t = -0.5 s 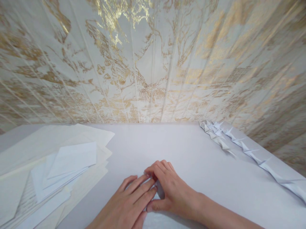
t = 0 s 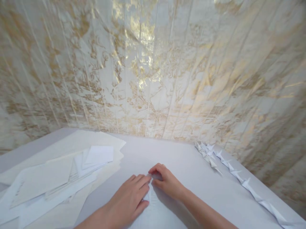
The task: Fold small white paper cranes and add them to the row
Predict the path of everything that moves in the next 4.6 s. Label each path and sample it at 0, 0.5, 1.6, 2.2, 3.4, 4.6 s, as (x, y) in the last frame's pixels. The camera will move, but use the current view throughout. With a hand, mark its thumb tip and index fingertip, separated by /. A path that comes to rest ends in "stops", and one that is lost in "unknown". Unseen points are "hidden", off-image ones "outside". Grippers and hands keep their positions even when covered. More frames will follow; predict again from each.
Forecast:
small folded white paper: (149, 188) (147, 195) (150, 191) (151, 193) (151, 194) (149, 191)
left hand: (147, 200)/(149, 196) (146, 208)/(146, 202) (146, 192)/(147, 199) (145, 191)/(147, 199) (145, 189)/(147, 198) (142, 191)/(148, 193)
right hand: (157, 182)/(150, 175) (158, 200)/(148, 190) (158, 198)/(151, 188) (157, 194)/(154, 195) (153, 195)/(153, 195) (158, 198)/(150, 190)

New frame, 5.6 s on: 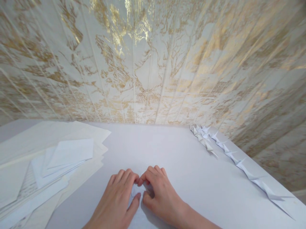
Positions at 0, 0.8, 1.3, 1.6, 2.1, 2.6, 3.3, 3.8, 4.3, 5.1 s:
small folded white paper: (139, 189) (137, 189) (138, 188) (135, 189) (136, 188) (136, 183) (140, 191) (137, 198) (142, 198) (138, 194)
left hand: (135, 192)/(139, 191) (127, 195)/(140, 188) (139, 188)/(136, 193) (133, 182)/(131, 194) (134, 180)/(130, 193) (129, 175)/(129, 191) (138, 193)/(140, 197) (135, 196)/(137, 203) (136, 199)/(136, 207) (129, 201)/(146, 191)
right hand: (151, 196)/(140, 188) (145, 194)/(138, 188) (140, 186)/(141, 193) (139, 188)/(137, 196) (142, 188)/(143, 195) (145, 183)/(150, 193) (141, 194)/(138, 187) (142, 201)/(138, 197) (147, 200)/(146, 206) (150, 187)/(144, 185)

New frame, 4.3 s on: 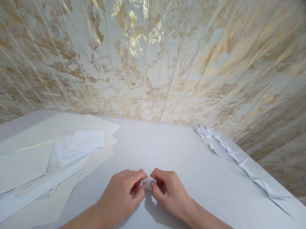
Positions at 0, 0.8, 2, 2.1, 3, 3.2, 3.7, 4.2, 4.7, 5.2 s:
small folded white paper: (148, 183) (145, 180) (147, 180) (147, 180) (148, 173) (147, 173) (146, 175) (146, 174) (142, 162) (143, 166)
left hand: (144, 184)/(143, 190) (137, 185)/(152, 178) (141, 178)/(145, 181) (141, 175)/(144, 180) (144, 166)/(148, 168) (145, 166)/(148, 168) (150, 160)/(148, 168) (147, 162)/(146, 168) (144, 156)/(139, 149) (150, 165)/(151, 163)
right hand: (153, 186)/(152, 190) (156, 175)/(150, 173) (151, 173)/(149, 177) (152, 172)/(149, 175) (152, 168)/(150, 170) (151, 168)/(150, 168) (149, 170)/(148, 166) (146, 169)/(148, 166) (150, 157)/(151, 162) (148, 162)/(142, 161)

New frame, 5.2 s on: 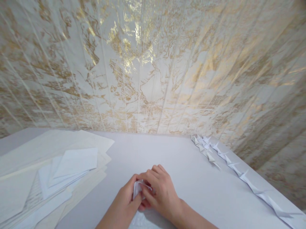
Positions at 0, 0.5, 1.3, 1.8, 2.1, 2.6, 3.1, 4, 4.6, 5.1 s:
small folded white paper: (140, 189) (142, 187) (139, 191) (138, 188) (138, 187) (138, 188) (138, 188) (142, 183) (144, 182) (141, 180)
left hand: (147, 188)/(148, 184) (146, 182)/(148, 180) (143, 176)/(145, 185) (142, 176)/(143, 180) (141, 176)/(142, 181) (143, 178)/(144, 188) (142, 177)/(141, 189) (144, 178)/(148, 182) (145, 179)/(151, 185) (130, 198)/(148, 186)
right hand: (145, 184)/(138, 183) (149, 178)/(141, 186) (144, 182)/(141, 180) (148, 175)/(146, 177) (150, 173)/(149, 175) (144, 173)/(145, 185) (141, 178)/(147, 185) (151, 164)/(156, 179) (145, 172)/(151, 180) (147, 170)/(147, 169)

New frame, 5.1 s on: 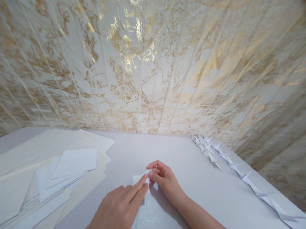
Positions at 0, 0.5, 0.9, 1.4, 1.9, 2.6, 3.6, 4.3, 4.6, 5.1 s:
small folded white paper: (141, 181) (144, 178) (135, 187) (132, 191) (133, 194) (133, 193) (139, 196) (139, 197) (135, 197) (134, 194)
left hand: (130, 200)/(149, 188) (139, 207)/(144, 182) (130, 199)/(141, 174) (130, 202)/(145, 177) (123, 204)/(143, 176) (126, 200)/(144, 176) (130, 195)/(138, 200) (131, 191)/(140, 193) (135, 184)/(136, 192) (136, 183)/(137, 187)
right hand: (148, 172)/(148, 170) (154, 178)/(149, 162) (150, 186)/(143, 176) (143, 191)/(138, 190) (132, 210)/(136, 194) (138, 204)/(135, 194) (142, 200)/(138, 198) (148, 186)/(145, 188) (144, 192)/(141, 193) (144, 187)/(139, 186)

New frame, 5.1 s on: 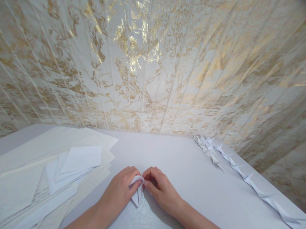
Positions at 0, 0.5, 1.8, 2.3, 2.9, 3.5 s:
small folded white paper: (138, 190) (138, 191) (139, 174) (136, 171) (139, 180) (146, 176)
left hand: (139, 180)/(140, 184) (141, 178)/(138, 188) (139, 171)/(137, 165) (141, 173)/(147, 176) (146, 182)/(147, 191) (148, 179)/(150, 186)
right hand: (147, 184)/(143, 183) (145, 188)/(143, 183) (145, 168)/(147, 177) (143, 174)/(143, 178) (143, 175)/(137, 178) (141, 178)/(140, 180)

